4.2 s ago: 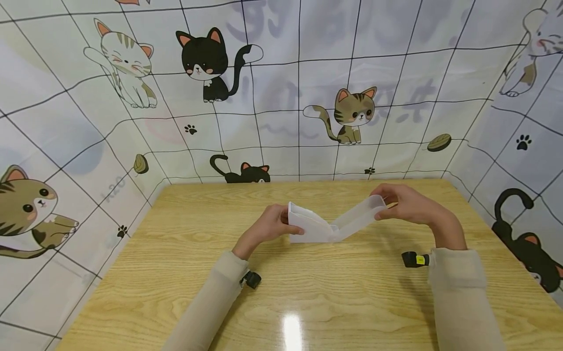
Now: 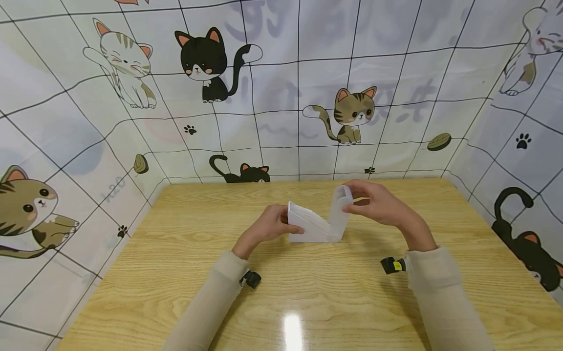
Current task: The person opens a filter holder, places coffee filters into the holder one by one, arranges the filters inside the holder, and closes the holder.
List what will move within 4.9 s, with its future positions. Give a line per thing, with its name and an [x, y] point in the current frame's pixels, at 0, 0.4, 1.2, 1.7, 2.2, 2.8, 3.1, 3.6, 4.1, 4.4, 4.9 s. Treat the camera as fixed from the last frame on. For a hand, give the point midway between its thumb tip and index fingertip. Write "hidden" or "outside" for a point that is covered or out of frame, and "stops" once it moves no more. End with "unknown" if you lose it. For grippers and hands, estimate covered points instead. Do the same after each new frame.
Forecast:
right hand: [345, 200] [341, 200] [334, 201] [330, 203] [328, 205] [326, 207] [325, 207] [323, 210] stops

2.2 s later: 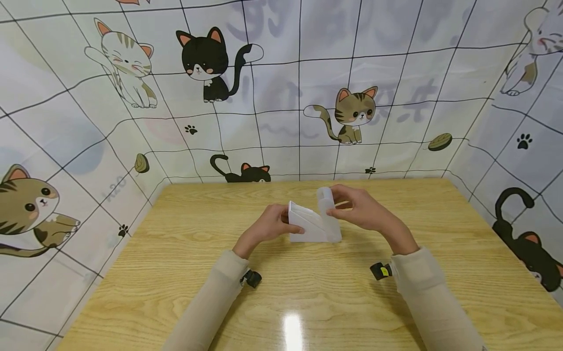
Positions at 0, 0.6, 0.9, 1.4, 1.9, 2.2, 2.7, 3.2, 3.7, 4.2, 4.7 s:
right hand: [328, 205] [327, 207] [326, 207] [324, 210] [323, 211] [322, 211] [322, 213] [321, 214] stops

